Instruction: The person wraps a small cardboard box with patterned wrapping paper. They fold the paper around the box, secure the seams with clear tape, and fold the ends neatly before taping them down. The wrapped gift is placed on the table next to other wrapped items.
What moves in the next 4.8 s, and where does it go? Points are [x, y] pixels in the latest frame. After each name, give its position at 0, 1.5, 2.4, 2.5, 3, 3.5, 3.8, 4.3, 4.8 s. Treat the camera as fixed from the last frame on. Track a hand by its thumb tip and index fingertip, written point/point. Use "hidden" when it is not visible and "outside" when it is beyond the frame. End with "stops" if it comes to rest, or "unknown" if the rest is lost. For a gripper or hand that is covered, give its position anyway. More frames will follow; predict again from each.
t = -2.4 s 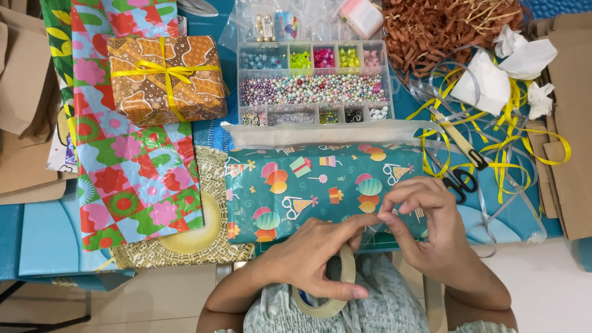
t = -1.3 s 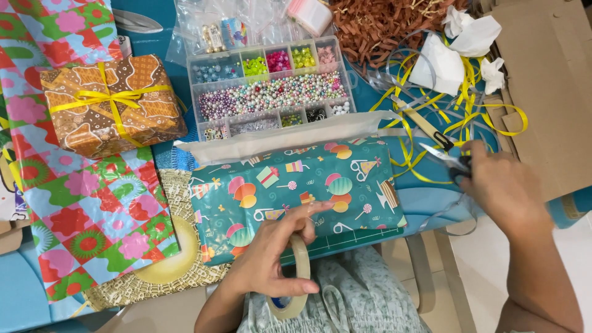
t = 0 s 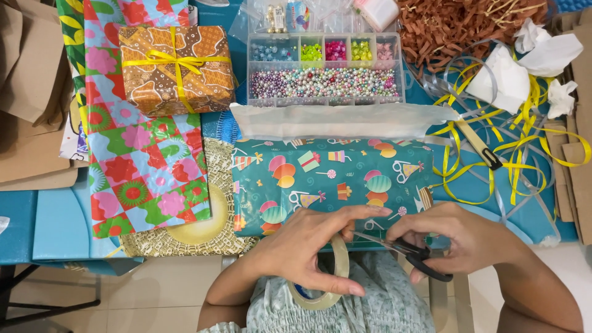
box in teal birthday wrapping paper: [331, 180] [331, 180] [334, 176] [332, 175] [337, 185] [341, 183] [343, 190] stops
roll of clear tape: [317, 274] [481, 183] [498, 148] stops
black-handled scissors: [412, 251] hidden [465, 172] stops
left hand: [360, 292]/[383, 210] [351, 290]/[344, 177] [338, 230]/[355, 143] [337, 226]/[354, 142] [343, 227]/[344, 154] [348, 219]/[332, 187] [349, 227]/[337, 198] [348, 231]/[345, 199] [347, 227]/[347, 203]
right hand: [406, 270]/[389, 246] [493, 221]/[497, 204] [330, 109]/[332, 78] [326, 102]/[326, 86] [337, 150]/[331, 148] [343, 182]/[346, 180] [343, 193]/[350, 191] [383, 219]/[383, 216] [342, 219]/[345, 211]

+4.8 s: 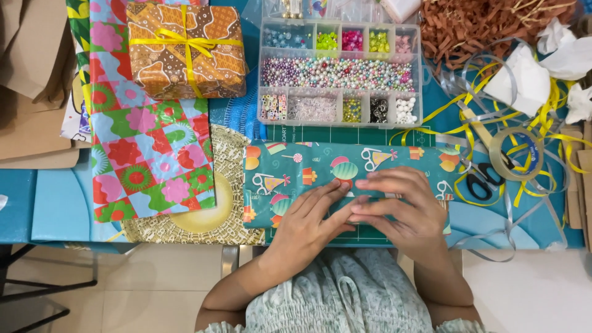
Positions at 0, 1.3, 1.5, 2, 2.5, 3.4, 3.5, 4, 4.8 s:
box in teal birthday wrapping paper: [349, 185] [352, 183] [353, 182] [354, 181] [353, 182] [340, 184] [337, 186] [326, 189] [324, 189]
left hand: [355, 222]/[358, 198] [351, 220]/[357, 207] [351, 220]/[358, 207] [325, 218]/[359, 205] [342, 221]/[356, 202] [238, 175]/[265, 187] [242, 177]/[260, 190] [249, 188]/[254, 194] [305, 209]/[290, 181]
right hand: [354, 215]/[357, 206] [365, 199]/[370, 192] [362, 198]/[369, 191] [363, 193]/[369, 188] [362, 186]/[383, 154] [436, 185]/[421, 190] [421, 188]/[419, 206] [408, 192]/[398, 201] [420, 185]/[412, 168]

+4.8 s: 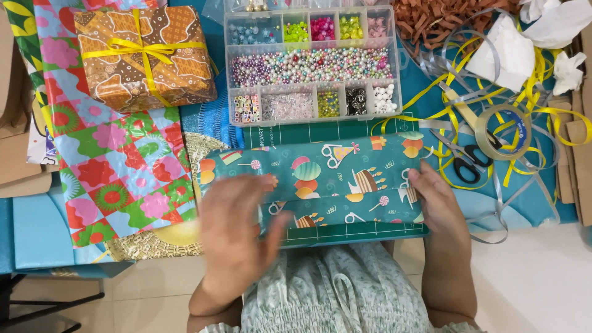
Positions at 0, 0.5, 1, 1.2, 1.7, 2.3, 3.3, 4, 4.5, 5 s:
box in teal birthday wrapping paper: [313, 185] [311, 187] [314, 185] [313, 185] [305, 189] [298, 187] [299, 184] [298, 180] [287, 180] [284, 180]
left hand: [287, 212]/[268, 185] [380, 234]/[382, 177] [382, 232]/[389, 173] [379, 230]/[382, 180] [362, 224]/[376, 186] [359, 211]/[366, 203] [370, 220]/[365, 203] [363, 225]/[372, 198] [350, 212]/[354, 206] [364, 219]/[349, 214]
right hand: [411, 171]/[402, 154] [412, 155]/[412, 166] [398, 138]/[414, 124] [395, 144]/[410, 127] [353, 229]/[370, 173] [366, 213]/[370, 210] [376, 153]/[376, 126] [406, 175]/[416, 155] [360, 222]/[355, 206] [360, 217]/[362, 219]

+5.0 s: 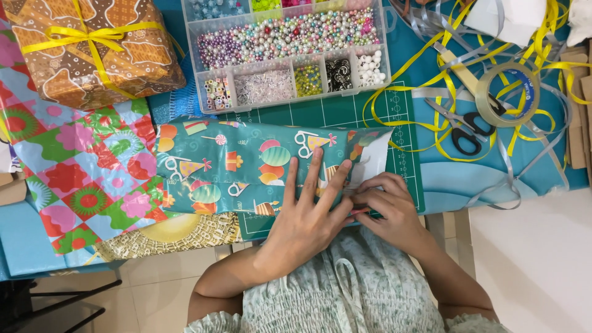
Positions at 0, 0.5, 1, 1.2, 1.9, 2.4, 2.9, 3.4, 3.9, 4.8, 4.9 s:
left hand: [356, 207]/[339, 202] [355, 204]/[342, 200] [354, 198]/[343, 191] [344, 218]/[343, 201] [341, 204]/[346, 175] [333, 199]/[343, 172] [329, 195]/[342, 172] [334, 198]/[346, 172] [333, 196]/[349, 171] [334, 193]/[345, 162] [336, 191]/[347, 162]
right hand: [353, 202]/[356, 205] [361, 197]/[361, 195] [365, 186]/[359, 188] [356, 205]/[357, 202] [347, 177]/[347, 182] [346, 190]/[352, 166] [356, 168]/[376, 150] [324, 251]/[336, 207] [354, 217]/[363, 167] [360, 172]/[367, 174] [359, 181]/[359, 185]

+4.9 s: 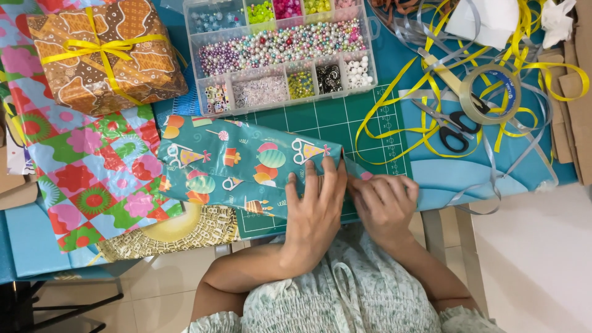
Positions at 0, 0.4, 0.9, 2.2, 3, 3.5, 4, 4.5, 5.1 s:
box in teal birthday wrapping paper: [262, 169] [262, 167] [259, 159] [251, 155] [250, 150] [257, 148] [260, 152] [261, 152] [266, 155]
left hand: [333, 190]/[341, 162] [326, 183]/[329, 154] [321, 179]/[331, 158] [320, 191]/[323, 168] [311, 185]/[322, 164] [321, 197]/[333, 171] [328, 197]/[332, 179] [331, 199]/[324, 195] [338, 215]/[341, 209]
right hand: [354, 179]/[354, 184] [346, 182]/[355, 188] [332, 186]/[336, 200] [331, 207]/[332, 175] [348, 209]/[341, 209] [339, 205]/[337, 203] [342, 194]/[346, 195] [329, 190]/[334, 155] [343, 187]/[347, 170]

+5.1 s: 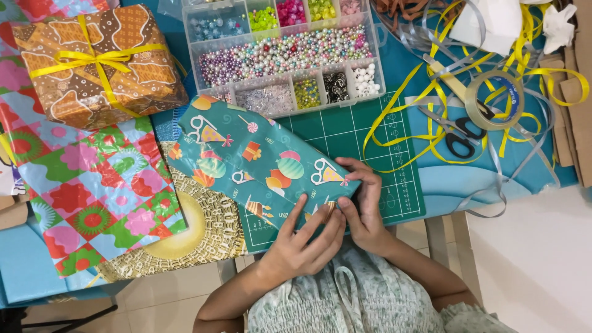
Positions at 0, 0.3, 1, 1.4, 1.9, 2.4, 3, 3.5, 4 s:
roll of clear tape: [495, 101] [495, 101] [482, 107] [361, 197] [349, 226] [353, 244] [335, 256] [321, 275] [314, 282]
left hand: [340, 226]/[343, 219] [339, 225]/[344, 220] [345, 214]/[346, 205] [370, 265]/[328, 163] [362, 244]/[348, 186] [367, 264]/[355, 207] [363, 259]/[351, 222] [357, 269]/[363, 192] [337, 283]/[349, 207]
right hand: [345, 197]/[348, 180] [353, 197]/[354, 176] [465, 129]/[484, 124] [377, 230]/[401, 216] [376, 238]/[376, 199] [363, 235]/[360, 221] [421, 242]/[418, 231] [368, 194]/[369, 192] [457, 135]/[461, 99]

